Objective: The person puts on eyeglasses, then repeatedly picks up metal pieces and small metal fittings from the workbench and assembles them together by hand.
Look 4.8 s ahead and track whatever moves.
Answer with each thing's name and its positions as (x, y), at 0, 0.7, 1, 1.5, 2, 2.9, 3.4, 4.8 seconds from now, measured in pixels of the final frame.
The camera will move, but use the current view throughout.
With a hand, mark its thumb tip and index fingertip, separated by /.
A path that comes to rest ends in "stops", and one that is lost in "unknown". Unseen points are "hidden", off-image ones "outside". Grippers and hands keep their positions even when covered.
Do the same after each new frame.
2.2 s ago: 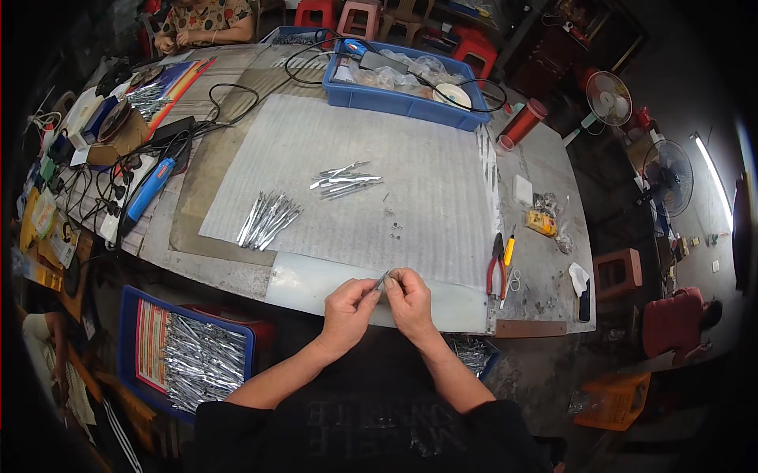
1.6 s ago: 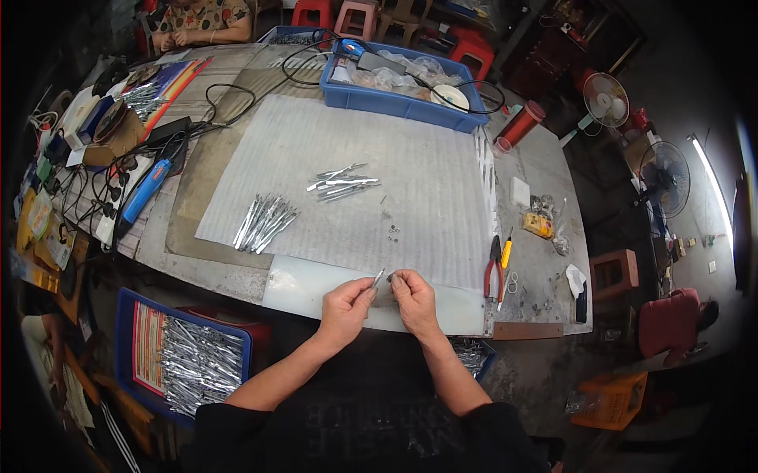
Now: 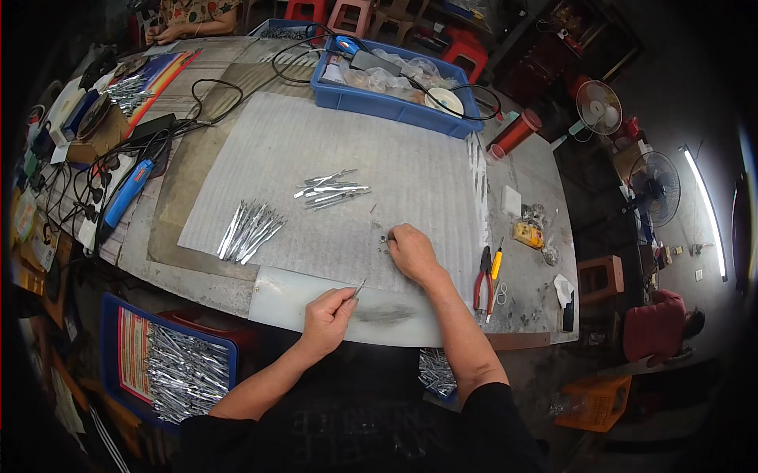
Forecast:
slim silver metal piece: (359, 287) (360, 287) (358, 287) (354, 286) (369, 289) (376, 295) stops
small metal nut: hidden hidden (392, 239) (395, 247) (380, 289) stops
left hand: (354, 301)/(354, 294) (354, 299)/(355, 291) (354, 301)/(354, 293) (353, 298)/(355, 285) (363, 304)/(369, 286) (368, 307)/(375, 291) stops
right hand: (394, 240)/(395, 238) (397, 244)/(397, 242) (398, 243)/(398, 244) (396, 253)/(396, 251) (384, 290)/(382, 288) (383, 293)/(381, 291) (381, 293)/(376, 292) (392, 281)/(382, 282)

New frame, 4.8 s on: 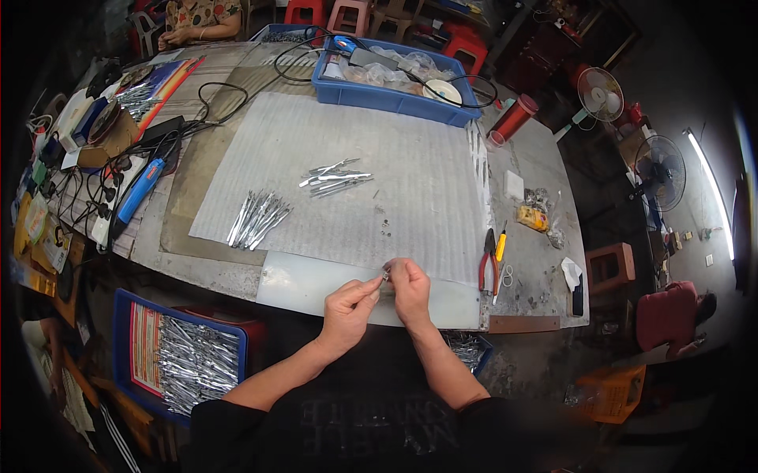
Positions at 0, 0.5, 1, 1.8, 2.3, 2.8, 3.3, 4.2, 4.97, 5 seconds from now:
slim silver metal piece: (383, 277) (382, 276) (380, 277) (380, 278) (385, 276) (390, 278) (389, 277) (385, 276) (378, 296) (371, 298)
left hand: (376, 291)/(382, 275) (375, 290)/(382, 273) (375, 291)/(380, 275) (374, 292)/(379, 276) (378, 290)/(383, 274) (383, 291)/(389, 275) (382, 291)/(388, 276) (379, 288)/(386, 275) (363, 303)/(380, 296) (353, 304)/(371, 297)
right hand: (396, 262)/(387, 265) (392, 265)/(385, 266) (393, 266)/(386, 269) (381, 277)/(385, 277) (389, 274)/(386, 278) (396, 274)/(389, 279) (395, 275)/(390, 275) (429, 275)/(422, 275) (437, 289)/(433, 291) unknown

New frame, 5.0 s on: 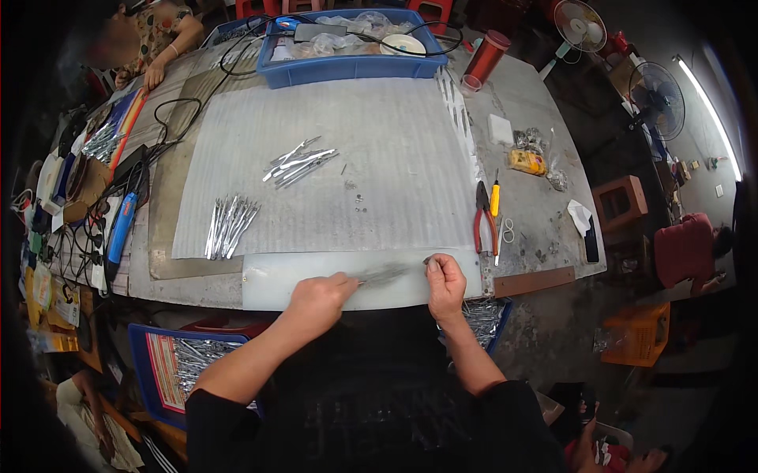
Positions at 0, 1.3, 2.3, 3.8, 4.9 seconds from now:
slim silver metal piece: (359, 281) hidden (219, 208) hidden hidden
slim silver metal piece: hidden hidden hidden (293, 186) (361, 263)
left hand: (341, 292)/(359, 281) (358, 293)/(373, 280) (218, 220)/(218, 209) (289, 200)/(286, 196) (350, 273)/(354, 266)

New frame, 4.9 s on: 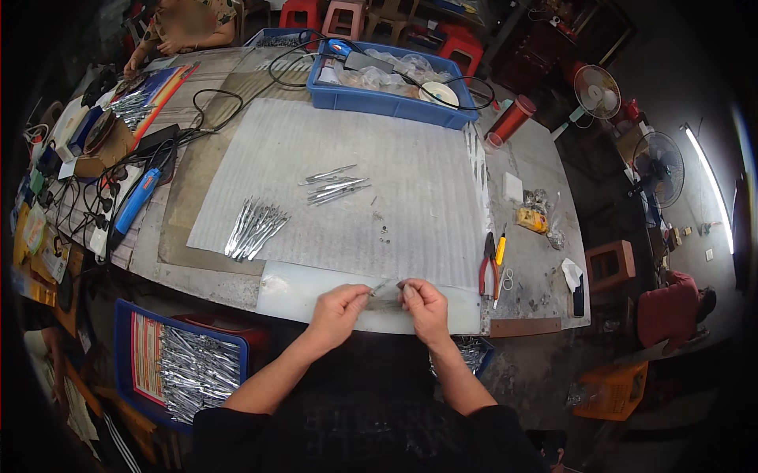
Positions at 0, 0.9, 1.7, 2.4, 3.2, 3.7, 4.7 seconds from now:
slim silver metal piece: (377, 289) (356, 269) (357, 269) (358, 268) (353, 264) (370, 272) (374, 281)
small metal fitting: hidden hidden hidden (379, 238) (381, 246) (379, 271) (379, 281)
left hand: (366, 296)/(370, 290) (346, 280)/(348, 273) unknown
right hand: (405, 288)/(399, 285) (384, 239)/(376, 225) (383, 235)/(382, 231) (382, 241)/(384, 240) (382, 256)/(383, 253) (381, 276)/(380, 275) (385, 281)/(387, 280)

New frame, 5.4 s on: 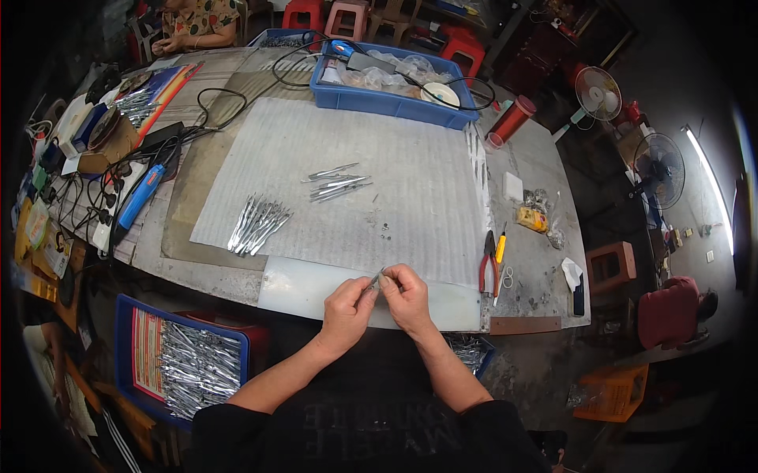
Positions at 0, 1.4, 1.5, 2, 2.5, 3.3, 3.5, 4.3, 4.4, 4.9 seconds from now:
slim silver metal piece: (375, 279) (367, 268) (365, 268) (363, 268) (367, 265) (385, 273) stops
small metal nut: hidden hidden hidden (392, 231) (394, 251) (388, 270) stops
left hand: (374, 291)/(372, 280) (363, 280)/(362, 272) (363, 280)/(361, 272) (362, 279)/(361, 272) (364, 279)/(366, 261) (378, 285)/(384, 267) stops
right hand: (383, 275)/(385, 276) (397, 238)/(398, 236) (394, 238)/(397, 239) (397, 236)/(398, 235) (393, 256)/(391, 255) (392, 270)/(391, 269) (391, 271)/(389, 269) (393, 269)/(384, 272) (392, 269)/(383, 276) (399, 261)/(387, 273)

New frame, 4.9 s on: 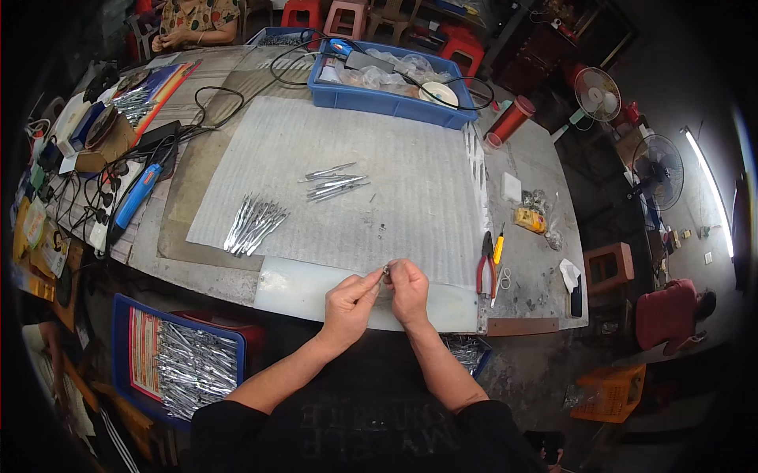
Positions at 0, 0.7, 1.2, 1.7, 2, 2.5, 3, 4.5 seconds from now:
right hand: (396, 262)/(383, 274) (397, 261)/(390, 263) (394, 262)/(388, 262) (392, 266)/(383, 267) (392, 265)/(386, 268) (396, 263)/(391, 265) (387, 272)/(385, 274) (395, 282)/(394, 284)

